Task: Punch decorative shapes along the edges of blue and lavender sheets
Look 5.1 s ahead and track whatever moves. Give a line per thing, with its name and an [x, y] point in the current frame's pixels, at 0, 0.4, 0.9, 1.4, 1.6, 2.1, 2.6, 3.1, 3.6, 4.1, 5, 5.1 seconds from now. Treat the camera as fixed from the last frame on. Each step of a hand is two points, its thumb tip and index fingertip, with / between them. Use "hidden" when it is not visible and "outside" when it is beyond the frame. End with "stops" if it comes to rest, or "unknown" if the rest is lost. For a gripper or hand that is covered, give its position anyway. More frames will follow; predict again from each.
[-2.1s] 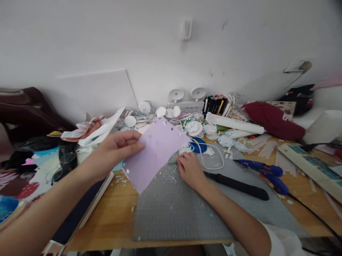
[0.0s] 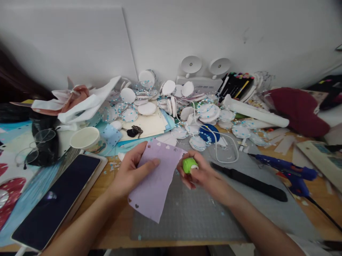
lavender paper sheet: [157, 178] [160, 177] [167, 181] [168, 173] [167, 171] [169, 175] [171, 177] [173, 179] [171, 204] [171, 224] [174, 205] [174, 203]
green craft punch: [190, 166] [188, 163] [189, 161] [189, 159] [190, 163] [187, 165] [188, 163] [191, 163] [180, 177] [169, 192] [175, 175] [177, 172]
left hand: [161, 161]/[160, 152] [165, 164]/[162, 158] [167, 168]/[168, 160] [166, 162]/[166, 155] [164, 161]/[165, 157] [167, 167]/[168, 163] [167, 169]/[170, 163] [168, 173]/[171, 166] [173, 172]/[179, 168] [180, 213]/[164, 196] [171, 187]/[159, 187] [168, 183]/[160, 186]
right hand: [190, 171]/[184, 162] [187, 173]/[185, 159] [187, 169]/[185, 156] [184, 170]/[184, 156] [185, 172]/[182, 156] [183, 174]/[181, 159] [186, 174]/[186, 156] [187, 172]/[186, 158] [176, 186]/[175, 178] [172, 202]/[165, 198] [172, 184]/[171, 177] [174, 179]/[172, 171]

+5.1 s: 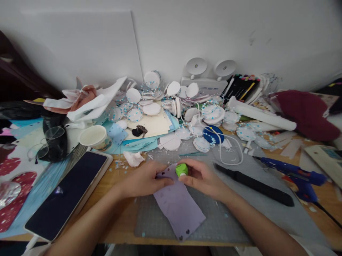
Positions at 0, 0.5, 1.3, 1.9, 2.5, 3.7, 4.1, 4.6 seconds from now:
lavender paper sheet: [177, 201] [175, 194] [177, 196] [179, 197] [180, 198] [182, 214] [185, 214] [180, 196]
green craft punch: [182, 171] [188, 155] [182, 178] [182, 175] [183, 175] [176, 186] [176, 186] [183, 172]
left hand: [172, 181]/[164, 184] [174, 175]/[171, 180] [176, 175]/[171, 182] [175, 170]/[165, 181] [175, 173]/[165, 183] [183, 206]/[168, 193] [183, 202]/[172, 192] [175, 167]/[163, 179]
right hand: [179, 178]/[176, 170] [191, 154]/[183, 158] [178, 188]/[183, 184] [179, 187]/[178, 177] [179, 185]/[178, 177] [175, 196]/[177, 194] [177, 193]/[181, 193] [178, 177]/[177, 174]

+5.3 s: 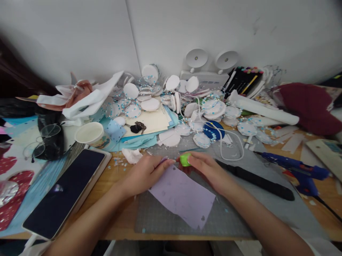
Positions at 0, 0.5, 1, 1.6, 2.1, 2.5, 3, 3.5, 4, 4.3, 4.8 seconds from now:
lavender paper sheet: [182, 196] [180, 192] [180, 193] [177, 196] [178, 195] [180, 196] [182, 197] [177, 185] [170, 160] [172, 163] [182, 218]
green craft punch: [185, 159] [183, 168] [182, 165] [182, 176] [182, 176] [179, 178] [181, 175] [186, 159] [204, 143] [195, 148] [182, 180]
left hand: [172, 162]/[160, 175] [171, 162]/[161, 175] [172, 162]/[161, 175] [173, 166]/[164, 178] [180, 174]/[174, 173] unknown
right hand: [187, 157]/[181, 166] [180, 176]/[180, 174] [180, 168]/[180, 171] [176, 189]/[181, 183] [176, 184]/[183, 183] [176, 185]/[181, 184] [176, 181]/[182, 182] [182, 162]/[179, 162] [211, 134]/[192, 145] [198, 142]/[189, 151] [172, 197]/[181, 182]

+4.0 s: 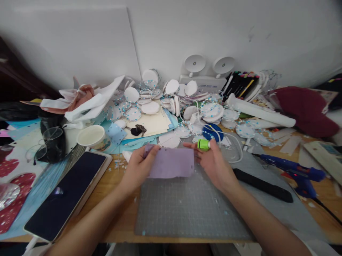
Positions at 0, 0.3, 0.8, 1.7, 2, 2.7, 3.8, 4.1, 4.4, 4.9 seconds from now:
lavender paper sheet: [170, 162] [172, 165] [182, 220] [188, 197] [189, 195] [188, 198] [188, 205] [186, 208] [185, 216] [182, 215]
green craft punch: [203, 145] [194, 150] [182, 182] [175, 161] [175, 161] [179, 173] [176, 175] [174, 180] [175, 183] [174, 183]
left hand: [159, 147]/[157, 158] [157, 144]/[166, 152] [188, 187]/[180, 177] [174, 161]/[173, 158] [173, 159]/[174, 160] [185, 181]/[181, 171] [186, 184]/[176, 184] [184, 189]/[171, 189] [184, 192]/[170, 191] [184, 193]/[168, 191]
right hand: [209, 136]/[192, 147] [197, 144]/[189, 154] [172, 199]/[181, 184] [190, 163]/[189, 158] [189, 165]/[190, 161] [188, 168]/[187, 162] [187, 172]/[181, 171] [185, 176]/[178, 177] [180, 203]/[170, 164] [178, 197]/[169, 170]

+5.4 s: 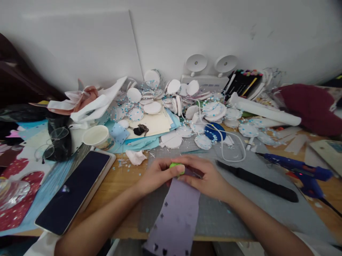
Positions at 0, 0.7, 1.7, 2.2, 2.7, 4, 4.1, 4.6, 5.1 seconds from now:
lavender paper sheet: [178, 212] [182, 172] [179, 181] [180, 184] [175, 181] [171, 185] [172, 184] [178, 188] [172, 182]
green craft punch: [177, 169] [191, 154] [188, 167] [188, 171] [183, 175] [177, 179] [178, 180] [182, 171] [195, 162]
left hand: [185, 167]/[180, 177] [178, 166]/[180, 162] [177, 168]/[181, 165] [178, 171]/[182, 174] [188, 191]/[179, 170] [183, 193]/[174, 179] [184, 193]/[174, 179] [183, 185]/[172, 176] [170, 164]/[167, 172]
right hand: [178, 178]/[171, 163] [188, 160]/[188, 148] [183, 178]/[181, 164] [183, 182]/[182, 171] [179, 181]/[181, 177] [180, 184]/[179, 184] [180, 184]/[180, 184] [179, 180]/[180, 173] [190, 172]/[188, 155]

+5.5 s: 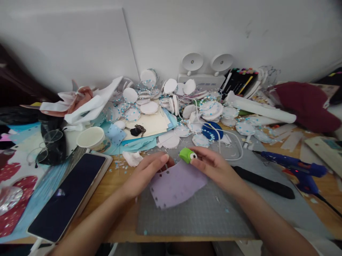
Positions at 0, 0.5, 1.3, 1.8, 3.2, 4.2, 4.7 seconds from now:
lavender paper sheet: [177, 184] [188, 194] [192, 207] [192, 216] [188, 220] [175, 210] [174, 198]
green craft punch: [188, 156] [177, 169] [180, 176] [178, 186] [175, 187] [178, 169] [191, 155]
left hand: [167, 155]/[172, 171] [182, 175]/[172, 166] [187, 186]/[181, 182] [191, 202]/[177, 193] [186, 198]/[171, 197] [177, 168]/[177, 180] [180, 174]/[178, 173]
right hand: [190, 159]/[184, 151] [185, 173]/[187, 159] [190, 171]/[193, 177] [187, 180]/[190, 187] [183, 179]/[186, 186] [179, 177]/[174, 161] [186, 162]/[186, 146]

